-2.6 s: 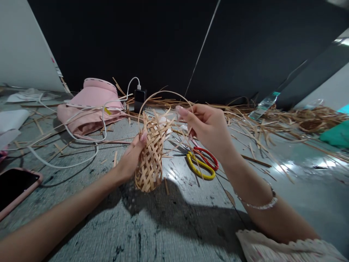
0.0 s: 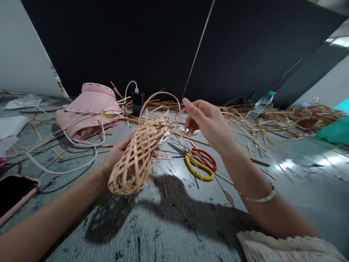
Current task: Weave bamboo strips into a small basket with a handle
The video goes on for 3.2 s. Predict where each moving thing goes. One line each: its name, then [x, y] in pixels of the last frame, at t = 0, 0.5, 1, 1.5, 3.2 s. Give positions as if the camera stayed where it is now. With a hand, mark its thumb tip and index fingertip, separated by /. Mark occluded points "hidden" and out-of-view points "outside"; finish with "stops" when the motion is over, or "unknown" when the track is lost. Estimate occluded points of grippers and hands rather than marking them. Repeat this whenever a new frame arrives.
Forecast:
small woven bamboo basket: hidden [141, 136] [139, 130] [141, 138] [143, 145]
long bamboo handle strip: hidden [136, 68] [136, 75] [146, 84] [119, 84]
right hand: [182, 100]/[183, 115] [150, 152]/[153, 150] [139, 153]/[144, 136] [139, 164]/[139, 131] [146, 170]/[139, 148]

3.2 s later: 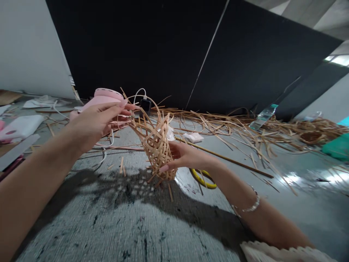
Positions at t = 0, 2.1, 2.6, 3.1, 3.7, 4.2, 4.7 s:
small woven bamboo basket: [158, 149] hidden [182, 125] [182, 131] [177, 131] [174, 137] [173, 137]
long bamboo handle strip: [143, 96] hidden hidden hidden [144, 118] [161, 133] [164, 131]

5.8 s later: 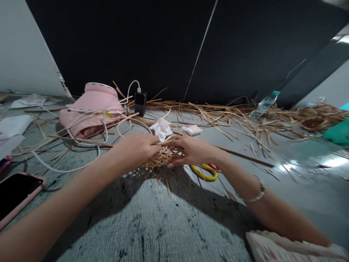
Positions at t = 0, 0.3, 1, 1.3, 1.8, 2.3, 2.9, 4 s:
long bamboo handle strip: [123, 121] [122, 120] [119, 120] [117, 124] [118, 121] [116, 119] [112, 107] hidden
left hand: [152, 151]/[152, 153] [149, 151]/[152, 153] [149, 151]/[149, 157] [152, 151]/[151, 153] [156, 154]/[159, 152] [155, 152]/[157, 152] [153, 141]/[154, 144] unknown

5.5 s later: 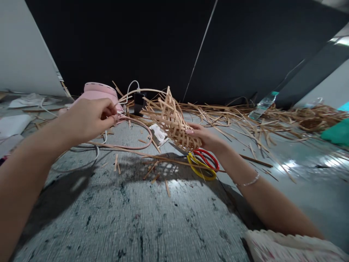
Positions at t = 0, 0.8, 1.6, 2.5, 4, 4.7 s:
small woven bamboo basket: [173, 124] [175, 127] [174, 128] [174, 129] [173, 130] [171, 134]
long bamboo handle strip: [143, 90] [175, 65] [152, 70] [151, 71] [94, 63] [78, 92]
left hand: [118, 113]/[115, 116] [157, 133]/[159, 129] [156, 120]/[149, 118] [157, 121]/[151, 120] [154, 120]/[154, 121] [154, 126]/[151, 130]
right hand: [184, 133]/[175, 126] [189, 131]/[171, 130] [188, 132]/[171, 130] [187, 131]/[171, 130] [184, 130]/[167, 131] [180, 130]/[165, 133]

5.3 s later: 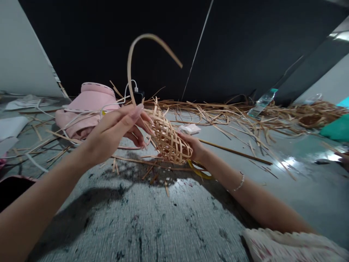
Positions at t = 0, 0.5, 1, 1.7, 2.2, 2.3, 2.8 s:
small woven bamboo basket: [168, 139] [159, 139] [157, 150] [155, 156] stops
long bamboo handle strip: [140, 38] [123, 27] [146, 100] [124, 120] stops
left hand: [144, 110]/[151, 123] [133, 113]/[127, 109] [128, 135]/[131, 110] [146, 135]/[155, 129] [146, 141]/[152, 146] [147, 141]/[152, 146] [150, 144]/[153, 147]
right hand: [173, 133]/[163, 137] [169, 141]/[162, 139] [169, 158]/[163, 142] [170, 164]/[161, 146] stops

